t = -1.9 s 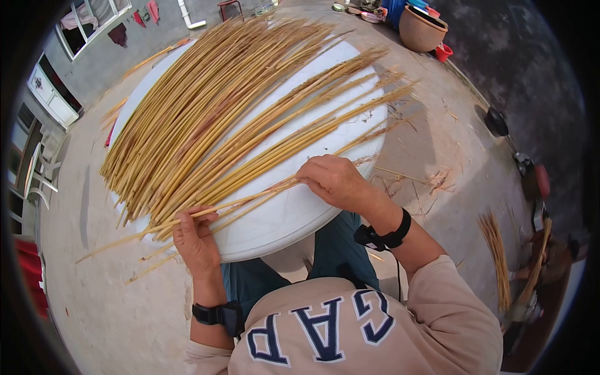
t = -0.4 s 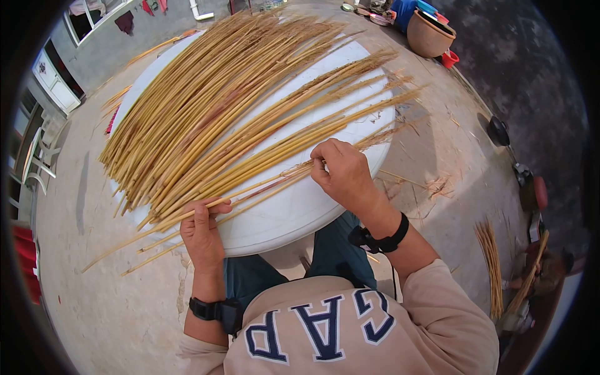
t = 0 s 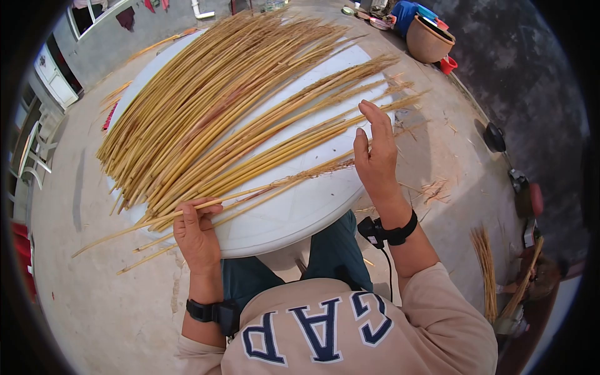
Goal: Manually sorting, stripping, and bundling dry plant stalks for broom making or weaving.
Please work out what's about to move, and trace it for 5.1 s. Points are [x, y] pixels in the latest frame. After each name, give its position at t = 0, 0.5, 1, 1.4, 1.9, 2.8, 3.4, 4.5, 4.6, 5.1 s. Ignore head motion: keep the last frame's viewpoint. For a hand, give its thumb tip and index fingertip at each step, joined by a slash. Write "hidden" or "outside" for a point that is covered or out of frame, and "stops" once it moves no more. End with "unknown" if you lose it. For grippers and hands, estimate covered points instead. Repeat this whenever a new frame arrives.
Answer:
single dry stalk with seed head: [248, 191] [253, 194] [256, 190] [258, 190] [244, 190] [436, 10] [310, 136] [313, 140] [315, 140] [319, 141]
left hand: [182, 206]/[203, 202] [184, 207]/[202, 202] [198, 205]/[204, 208] [200, 207]/[206, 210] [190, 210]/[198, 210] [202, 221]/[204, 204] [130, 208]/[128, 200] [241, 178]/[242, 170] [243, 179]/[244, 170] [250, 177]/[247, 178]
right hand: [362, 131]/[360, 117] [311, 185]/[314, 179] [320, 172]/[317, 168] [322, 162]/[321, 160] [370, 120]/[370, 117] [430, 97]/[436, 90] [316, 133]/[308, 128] [294, 146]/[291, 147] stops

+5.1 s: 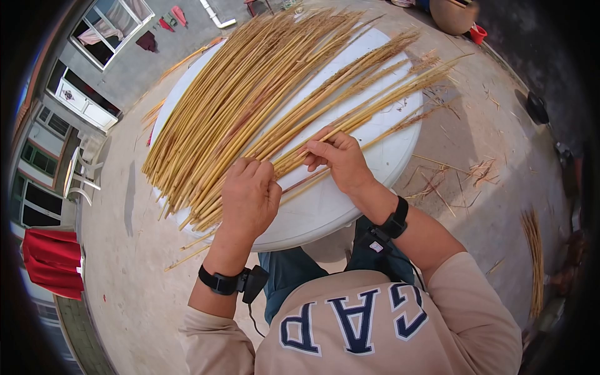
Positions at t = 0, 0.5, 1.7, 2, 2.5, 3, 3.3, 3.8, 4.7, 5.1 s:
single dry stalk with seed head: [333, 134] [335, 129] [240, 186] [248, 213] [249, 220] [295, 191] [295, 193] hidden hidden hidden
bundle of dry yellow stalks: [295, 159] [295, 159] [295, 159] [295, 159] [295, 159] [295, 159] [295, 159] [305, 174] [307, 186] [305, 191]
left hand: [270, 177]/[267, 178] [266, 184]/[260, 174] [150, 242]/[145, 233] [135, 275]/[135, 267] [148, 265]/[155, 245] [200, 247]/[172, 232] [268, 220]/[260, 192] [268, 211]/[267, 195] [269, 215]/[267, 198] [270, 220]/[269, 203]
right hand: [310, 143]/[310, 145] [314, 137]/[312, 141] [348, 159]/[342, 150] [325, 173]/[315, 168] [334, 170]/[326, 161] [338, 168]/[335, 162] [330, 182]/[332, 173] [311, 187]/[310, 172] [287, 162]/[278, 155] [287, 171]/[284, 168]

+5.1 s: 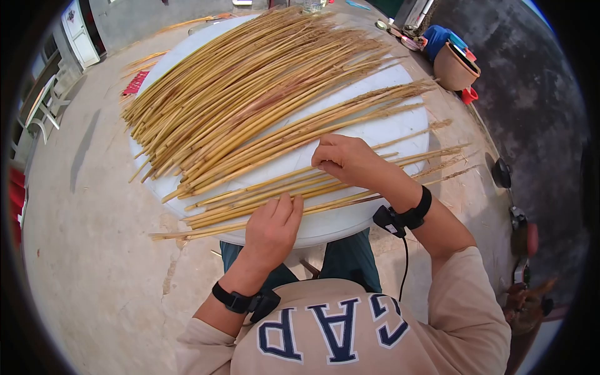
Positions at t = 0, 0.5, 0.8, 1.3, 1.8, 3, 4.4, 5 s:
bundle of dry yellow stalks: [309, 192] [314, 200] [312, 206] [316, 201] [314, 199] [314, 177] [324, 174] [325, 173]
left hand: [291, 215]/[298, 197] [301, 222]/[304, 198] [303, 224]/[298, 199] [298, 217]/[296, 190] [297, 218]/[295, 188] [286, 172]/[287, 151] [287, 176]/[296, 157] [291, 174]/[295, 157]
right hand: [321, 168]/[319, 165] [330, 188]/[327, 185] [331, 194]/[327, 191] [329, 177]/[324, 171] [327, 175]/[322, 170] [338, 199]/[338, 163] [339, 193]/[341, 151] [338, 192]/[340, 147]

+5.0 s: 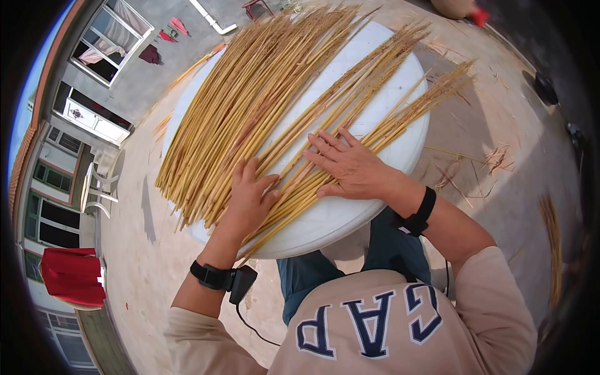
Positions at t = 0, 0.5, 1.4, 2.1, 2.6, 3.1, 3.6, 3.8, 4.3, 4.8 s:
left hand: [274, 192]/[273, 176] [267, 188]/[265, 170] [265, 187]/[264, 171] [258, 182]/[258, 168] [261, 181]/[259, 166] [254, 178]/[255, 163] [262, 176]/[260, 169] [268, 182]/[268, 172] [272, 183]/[275, 166] [276, 174]/[276, 160]

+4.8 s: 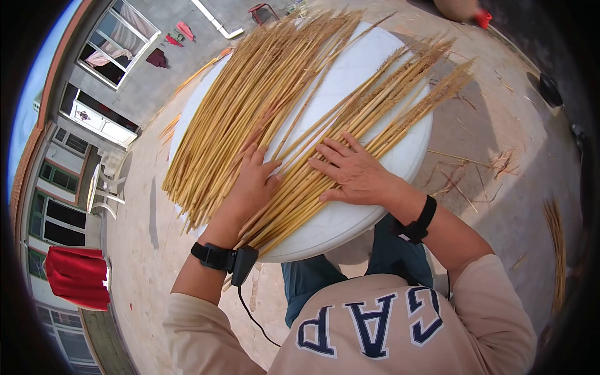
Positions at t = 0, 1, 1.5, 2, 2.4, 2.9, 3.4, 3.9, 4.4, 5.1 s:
dry stalk with reddish sheath: hidden [287, 112] [287, 112] [295, 108] [324, 134] hidden hidden hidden hidden hidden
left hand: [280, 180]/[281, 166] [274, 167]/[274, 153] [286, 178]/[292, 163] [248, 148]/[244, 148] [277, 190]/[272, 191] [263, 173]/[256, 169] [253, 167]/[248, 166] [261, 179]/[254, 174] [252, 172]/[248, 168] [238, 170]/[233, 169]

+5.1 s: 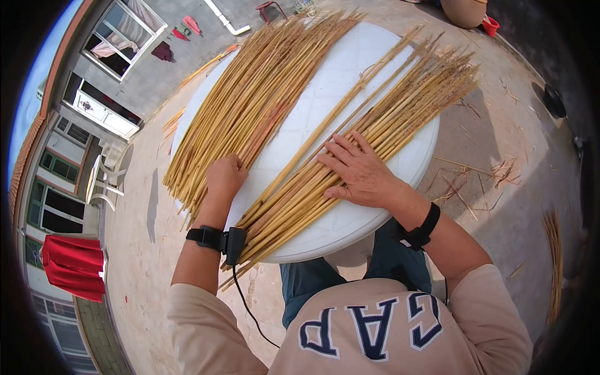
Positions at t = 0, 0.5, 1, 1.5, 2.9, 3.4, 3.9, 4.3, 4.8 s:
bundle of dry yellow stalks: [339, 166] [339, 166] [340, 166] [340, 166] [338, 162] outside hidden [194, 49] [214, 53]
left hand: [241, 168]/[237, 167] [260, 190]/[254, 186] [227, 170]/[222, 170] [242, 162]/[231, 151] [332, 239]/[331, 177] [165, 117]/outside [159, 62]/[121, 12] [238, 89]/[204, 49] [281, 106]/[217, 46]
right hand: [325, 198]/[323, 155] [325, 197]/[323, 154] [325, 197]/[324, 155] [325, 196]/[323, 155] [323, 201]/[326, 190] [94, 29]/[181, 30] [90, 74]/[130, 29] [169, 96]/[205, 54] [189, 109]/[208, 47]

